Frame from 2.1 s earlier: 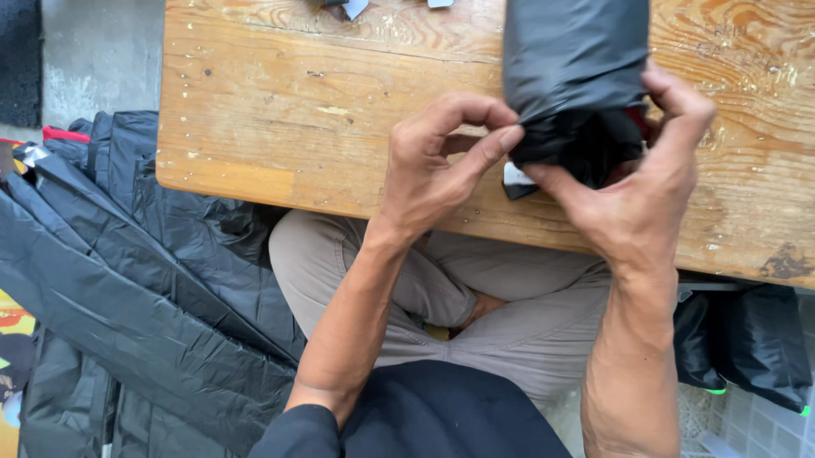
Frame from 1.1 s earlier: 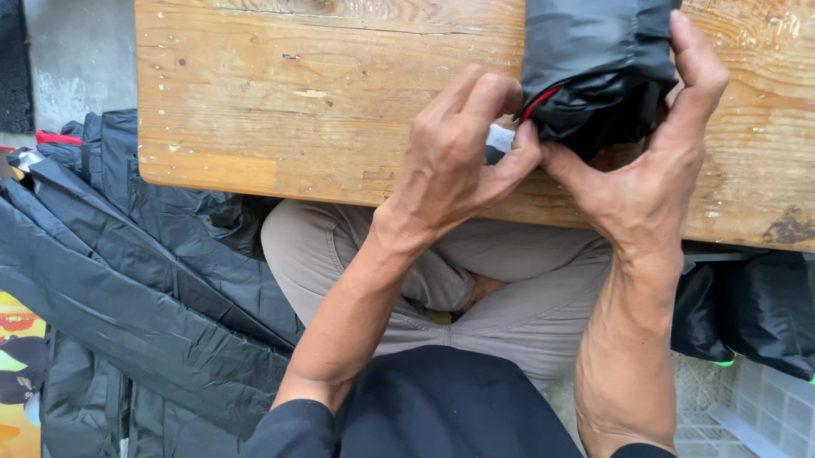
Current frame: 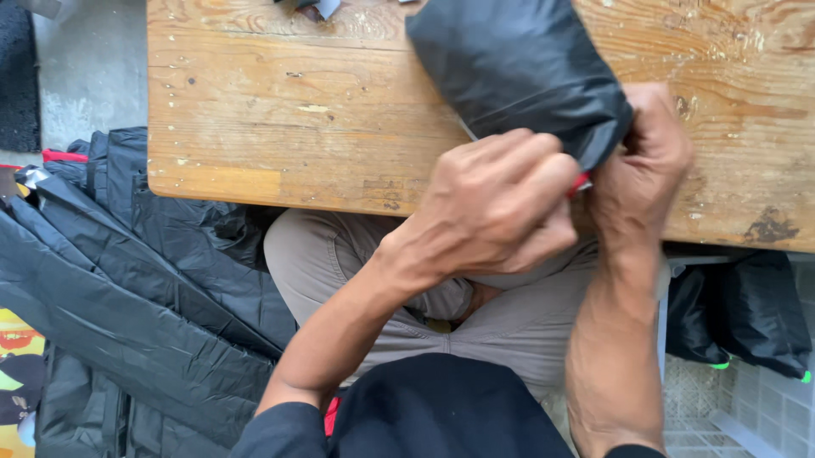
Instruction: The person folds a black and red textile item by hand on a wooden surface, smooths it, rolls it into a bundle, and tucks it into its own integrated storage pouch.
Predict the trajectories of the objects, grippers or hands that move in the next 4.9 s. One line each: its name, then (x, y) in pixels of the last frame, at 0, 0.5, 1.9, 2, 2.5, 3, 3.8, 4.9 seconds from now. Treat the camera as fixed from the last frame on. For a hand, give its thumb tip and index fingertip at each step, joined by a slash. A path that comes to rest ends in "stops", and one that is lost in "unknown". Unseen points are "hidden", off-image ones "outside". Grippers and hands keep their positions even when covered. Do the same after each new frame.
black pouch with red zipper: (525, 74) (464, 97) (424, 149) (426, 146) (437, 140) (433, 137) (480, 131) (502, 144)
left hand: (566, 197)/(552, 201) (452, 227)/(440, 236) (515, 194)/(533, 115) (515, 206)/(529, 126) (533, 211)/(541, 114) (514, 167)/(547, 121) (377, 107)/(341, 57) (454, 180)/(434, 61)
right hand: (599, 107)/(604, 140) (576, 129)/(546, 104) (509, 185)/(537, 124) (518, 185)/(545, 129) (547, 180)/(560, 151) (533, 203)/(540, 176) (521, 187)/(563, 129) (660, 125)/(640, 100)

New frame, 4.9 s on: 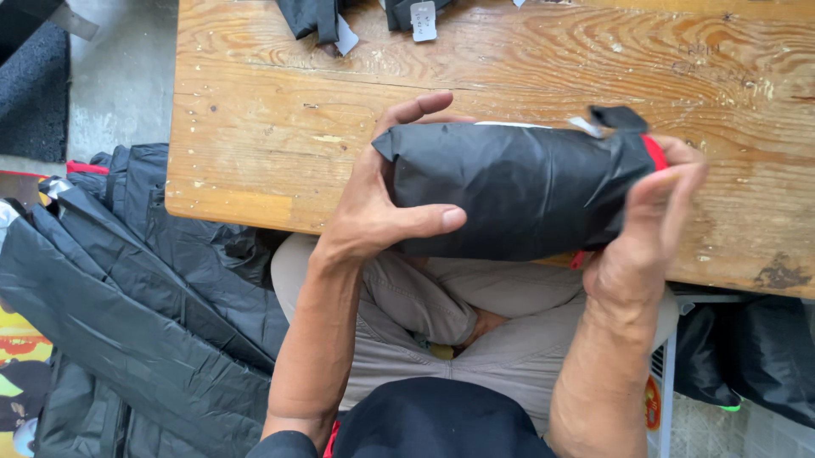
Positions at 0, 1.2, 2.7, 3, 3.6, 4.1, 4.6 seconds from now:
black pouch with red zipper: (512, 188) (528, 191) (528, 156) (464, 157) (463, 145) (453, 150) (447, 140)
left hand: (463, 224)/(449, 106) (483, 248)/(473, 127) (495, 193)/(429, 86) (561, 193)/(573, 117) (551, 202)/(592, 144) (566, 177)/(556, 113) (496, 243)/(501, 241)
right hand: (670, 181)/(650, 150) (575, 202)/(610, 152) (523, 199)/(629, 134) (555, 210)/(546, 206) (606, 204)/(631, 171) (490, 273)/(541, 246) (524, 249)/(528, 248)

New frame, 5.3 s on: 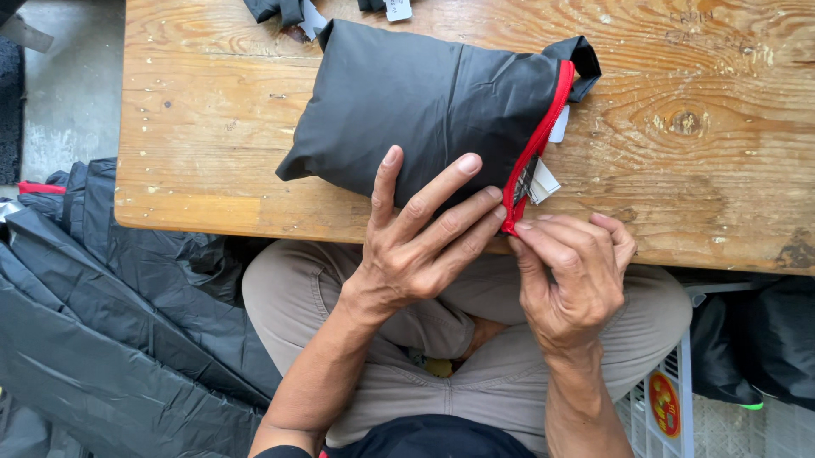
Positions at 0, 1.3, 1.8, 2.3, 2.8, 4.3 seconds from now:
black pouch with red zipper: (427, 117) (424, 141) (427, 140) (445, 162) (475, 156) (494, 61)
left hand: (491, 225)/(507, 217) (482, 275)/(478, 260) (476, 270)/(476, 270) (458, 300)/(469, 299) (446, 249)/(378, 206) (453, 110)/(425, 22)
right hand: (519, 238)/(520, 238) (511, 271)/(521, 262) (512, 258)/(523, 249) (576, 195)/(588, 197) (599, 177)/(610, 128) (536, 154)/outside

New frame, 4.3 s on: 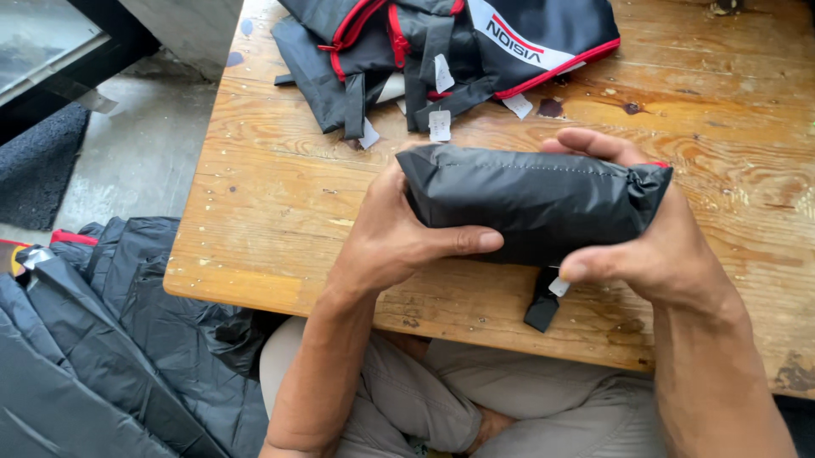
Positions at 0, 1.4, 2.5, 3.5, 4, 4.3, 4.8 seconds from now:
black pouch with red zipper: (532, 204) (522, 211) (523, 214) (506, 206) (508, 213) (501, 249) (509, 252)
left hand: (502, 243)/(478, 168) (477, 196)/(458, 173) (498, 254)/(448, 158) (541, 151)/(520, 87) (543, 179)/(522, 132) (534, 221)/(521, 171) (536, 217)/(527, 183)
right hand: (566, 281)/(569, 144) (532, 230)/(553, 191) (581, 181)/(669, 51) (509, 157)/(498, 133) (547, 173)/(551, 134) (557, 204)/(541, 169) (548, 197)/(544, 178)

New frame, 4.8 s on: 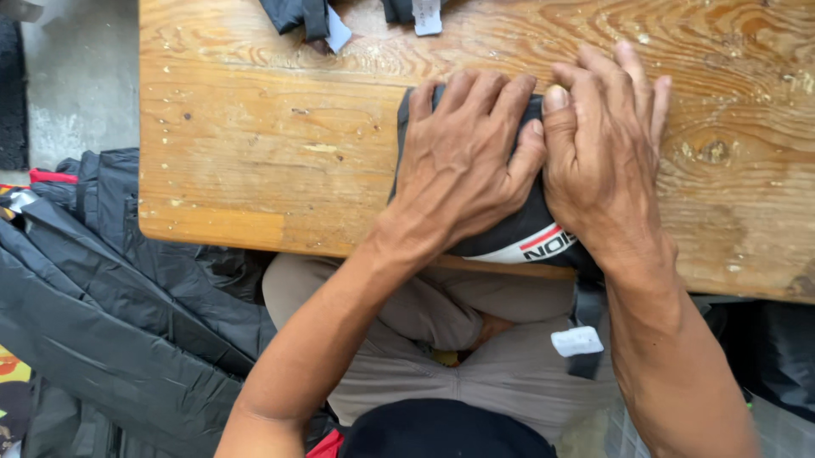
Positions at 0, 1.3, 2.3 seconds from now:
black pouch with red zipper: (509, 176) (549, 254) (550, 298)
left hand: (541, 134)/(533, 90) (463, 312)/(428, 225) (490, 370)/(478, 300)
right hand: (559, 106)/(555, 79) (595, 379)/(637, 274) (567, 379)/(595, 309)

